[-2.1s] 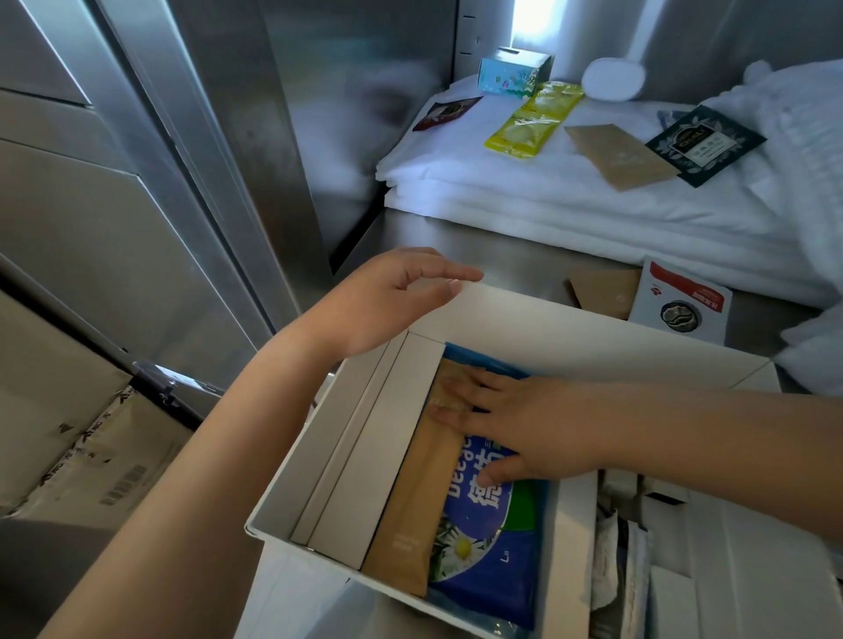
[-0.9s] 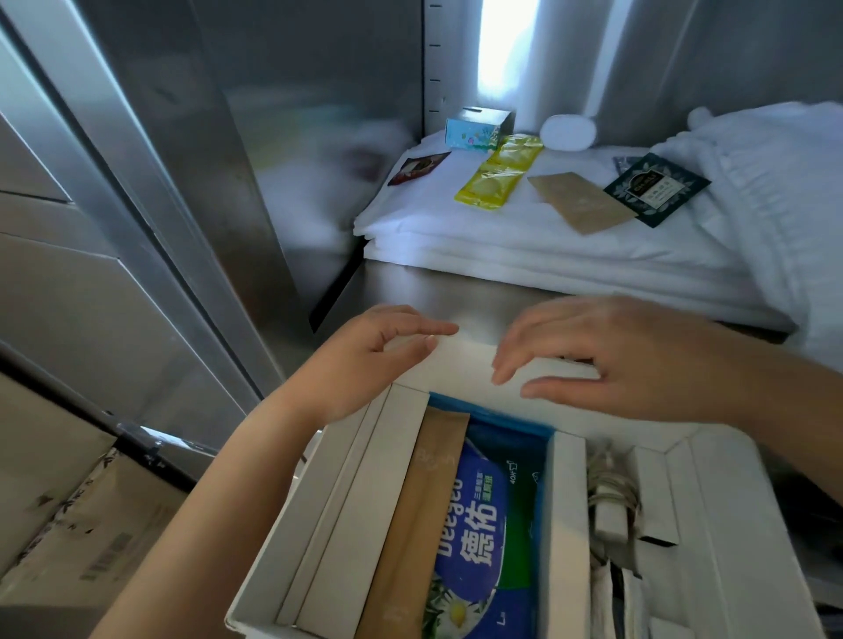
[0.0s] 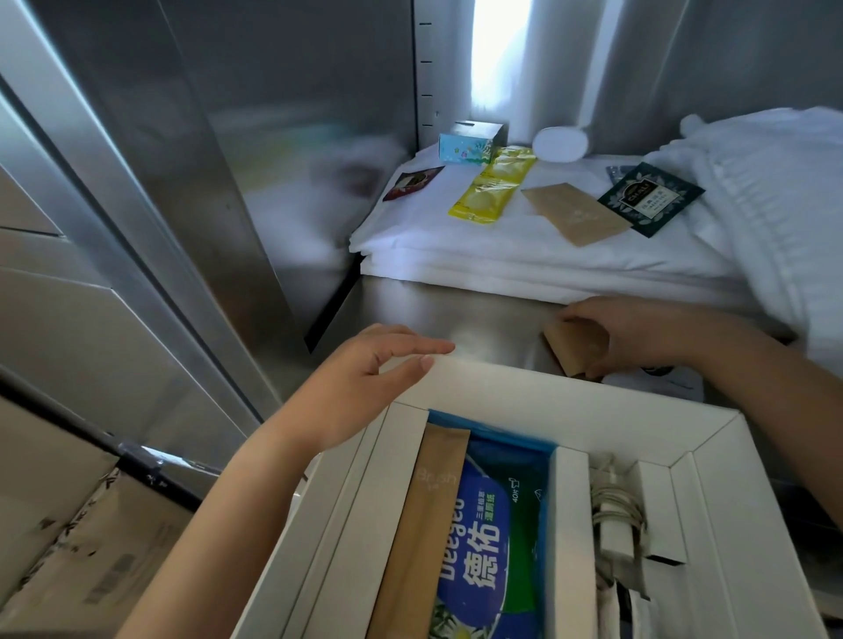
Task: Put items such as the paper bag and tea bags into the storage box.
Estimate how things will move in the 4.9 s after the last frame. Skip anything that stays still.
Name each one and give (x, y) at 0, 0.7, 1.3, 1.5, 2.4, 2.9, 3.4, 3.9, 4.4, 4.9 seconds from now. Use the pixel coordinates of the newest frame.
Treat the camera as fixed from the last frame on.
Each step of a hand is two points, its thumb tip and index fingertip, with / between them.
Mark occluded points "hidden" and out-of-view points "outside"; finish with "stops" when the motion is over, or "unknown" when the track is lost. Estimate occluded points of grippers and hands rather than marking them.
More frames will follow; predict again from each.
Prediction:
small brown paper packet: (576, 344) (549, 299) (508, 389) (500, 458) (478, 501) (486, 475) (485, 474) (503, 476) stops
white and red coffee packet: (659, 381) (659, 381) (659, 381) (659, 381) (659, 381) (659, 381) (659, 381) (659, 381) (643, 350) (609, 351)
right hand: (578, 378)/(553, 309) (549, 334)/(526, 264) (503, 448)/(454, 332) (500, 527)/(444, 408) (495, 557)/(459, 497) (520, 574)/(463, 509) (504, 529)/(463, 481) (618, 348)/(598, 316) (613, 376)/(601, 319) (588, 350)/(590, 312)

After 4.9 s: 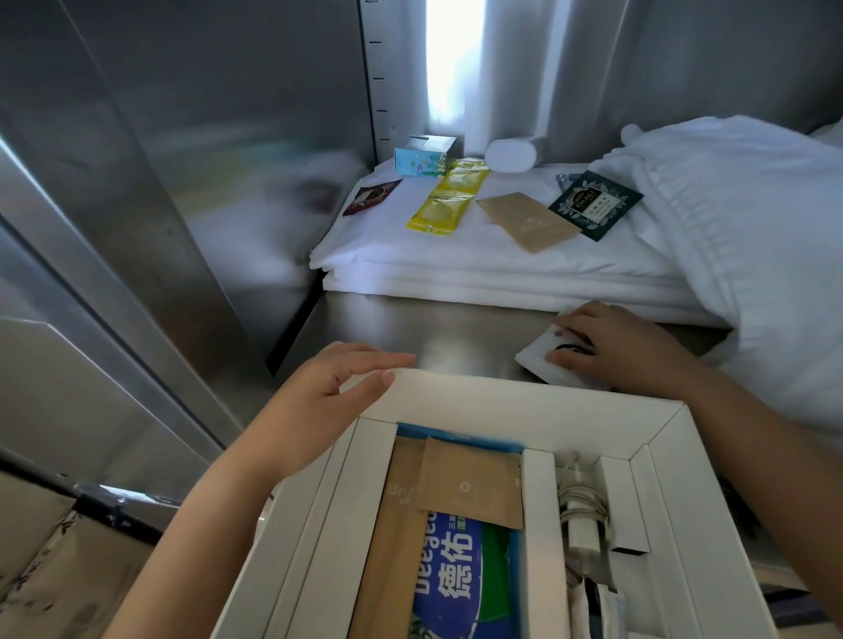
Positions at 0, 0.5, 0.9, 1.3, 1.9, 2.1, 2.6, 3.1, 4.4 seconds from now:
white and red coffee packet: (562, 353) (555, 354) (541, 354) (541, 353) (548, 351) (546, 349) (551, 334) (522, 344) (429, 588)
right hand: (548, 352)/(548, 314) (558, 376)/(534, 334) (554, 386)/(534, 318) (548, 386)/(533, 316) (554, 384)/(542, 312) (552, 386)/(543, 313) (553, 366)/(546, 296) (542, 384)/(511, 270) (428, 610)/(392, 503)

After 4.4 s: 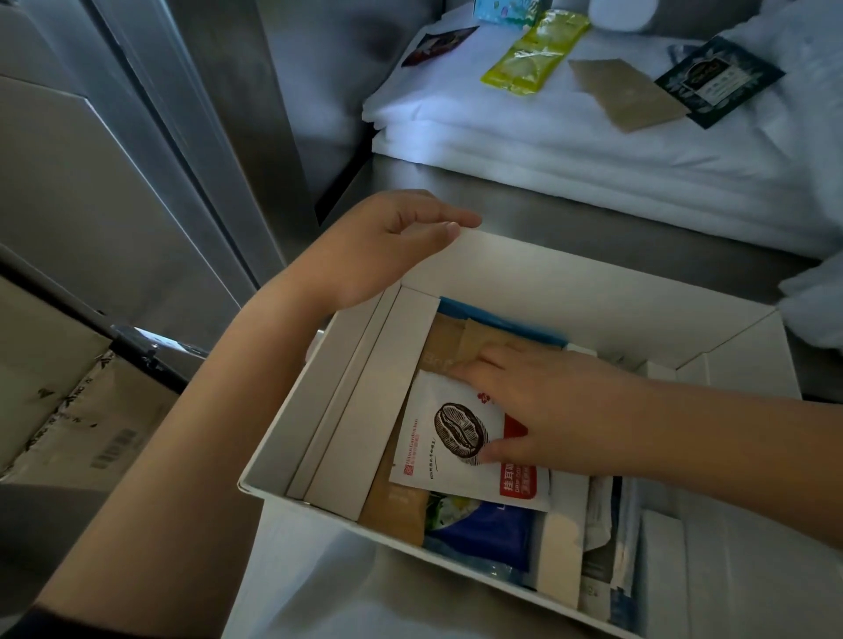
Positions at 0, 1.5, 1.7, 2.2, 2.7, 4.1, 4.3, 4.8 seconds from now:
white and red coffee packet: (469, 437) (465, 482) stops
brown Glow Up paper packet: (628, 94) (628, 94) (628, 94) (628, 94) (606, 79) (596, 85) (598, 90) (573, 222)
right hand: (460, 459)/(432, 366) (511, 306)/(479, 264) (555, 177)/(539, 144) (602, 91)/(614, 59) (594, 107)/(595, 95) (584, 137)/(605, 62) (582, 150)/(602, 61) (566, 306)/(545, 190)

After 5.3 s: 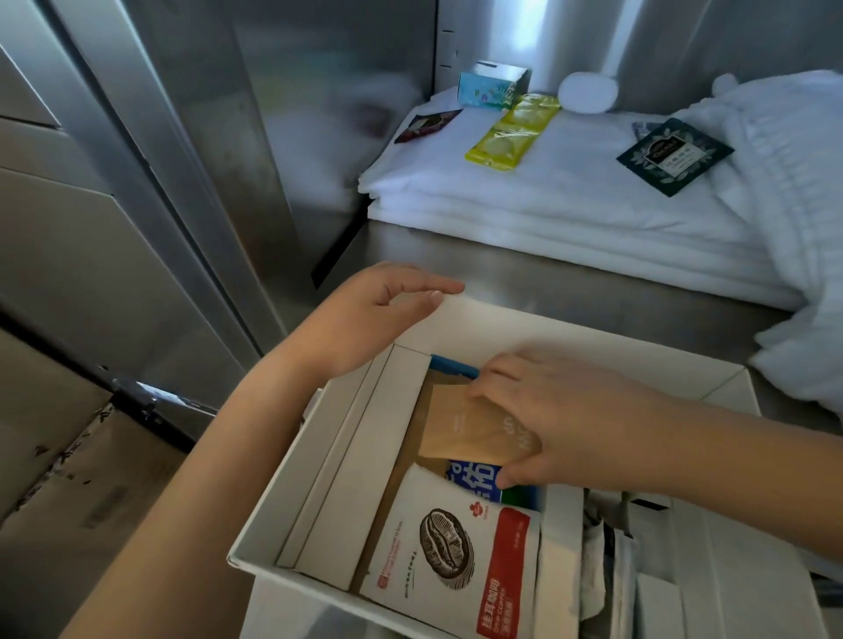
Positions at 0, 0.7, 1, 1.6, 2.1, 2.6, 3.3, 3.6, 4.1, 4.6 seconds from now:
brown Glow Up paper packet: (478, 427) (473, 449) (466, 450) (477, 451) stops
dark green tea bag: (674, 155) (674, 155) (674, 155) (674, 155) (674, 155) (649, 156) (615, 175) (615, 170) (585, 209) (509, 375)
right hand: (477, 481)/(450, 391) (485, 462)/(445, 410) (497, 456)/(444, 423) (493, 381)/(473, 363) (606, 174)/(629, 123) (635, 183)/(678, 149) (605, 199)/(615, 174) (601, 201)/(624, 157) (582, 256)/(589, 183) (514, 436)/(491, 343)

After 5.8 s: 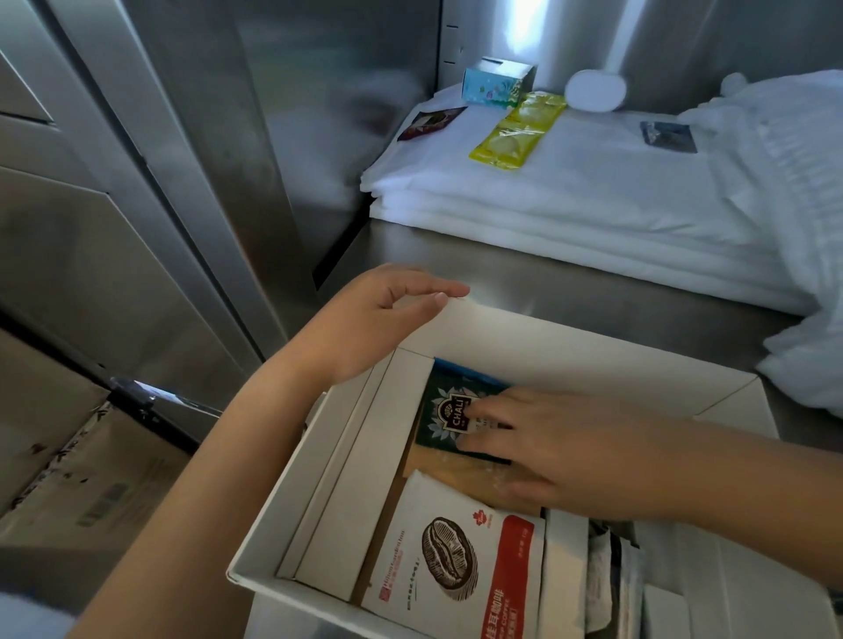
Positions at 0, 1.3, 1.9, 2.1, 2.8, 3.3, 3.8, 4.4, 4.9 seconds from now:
dark green tea bag: (461, 412) (476, 427) stops
small blue-gray sachet: (669, 136) (669, 136) (669, 136) (664, 136) (653, 164) (650, 170) (651, 163) (656, 440) (622, 451)
left hand: (445, 295)/(471, 287) (448, 296)/(474, 289) (447, 305)/(472, 295) (465, 306)/(490, 302) (532, 331)/(562, 336) (533, 326)/(552, 328) (529, 328)/(555, 330) (532, 321)/(552, 323) (532, 328)/(556, 330)
right hand: (479, 481)/(444, 435) (634, 169)/(653, 134) (628, 156)/(658, 137) (632, 162)/(657, 144) (657, 179)/(665, 172) (658, 183)/(670, 167) (657, 178)/(672, 155) (675, 492)/(640, 412) (622, 483)/(601, 425)

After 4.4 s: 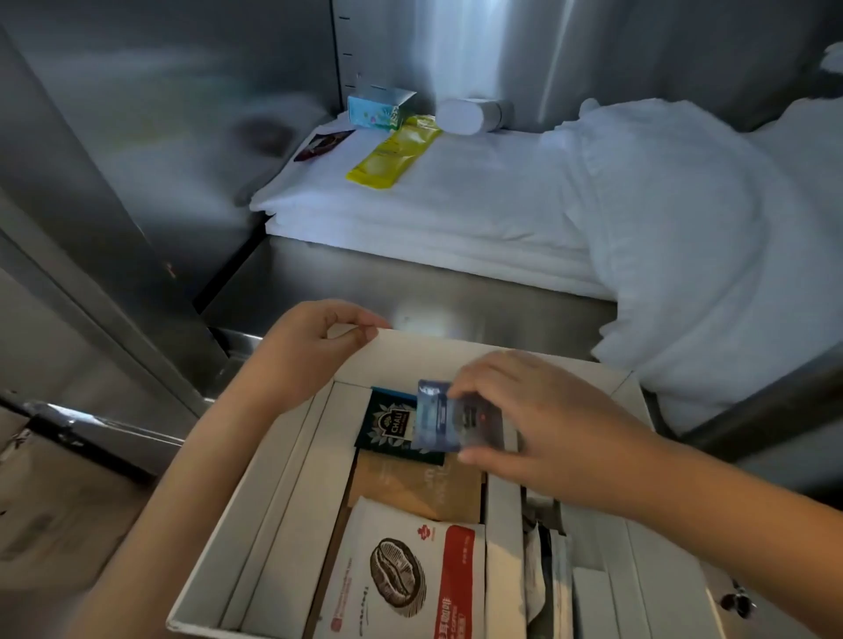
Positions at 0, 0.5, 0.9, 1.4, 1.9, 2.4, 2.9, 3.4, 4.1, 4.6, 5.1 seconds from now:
small blue-gray sachet: (457, 418) (457, 431) (433, 437) (402, 422) (380, 409) (385, 406) (385, 406) (385, 406) (385, 406) (385, 406) hidden
yellow sachet strip: (395, 152) (395, 152) (395, 152) (395, 152) (395, 152) (395, 152) (400, 155) (433, 172) (445, 170) (444, 157) (466, 156)
left hand: (373, 324)/(392, 325) (373, 330)/(390, 330) (348, 322)/(367, 323) (317, 312)/(333, 312) (301, 305)/(322, 308) (303, 304)/(321, 306) (304, 303)/(322, 297) (302, 300)/(322, 303) (301, 294)/(325, 279) (379, 199)/(385, 131) (414, 183)/(431, 118)
right hand: (450, 456)/(438, 395) (441, 457)/(435, 409) (413, 461)/(412, 410) (381, 454)/(367, 406) (362, 401)/(353, 385) (357, 202)/(360, 170) (366, 198)/(376, 173) (413, 218)/(437, 206) (455, 208)/(480, 180) (445, 173)/(462, 125) (440, 154)/(457, 94)

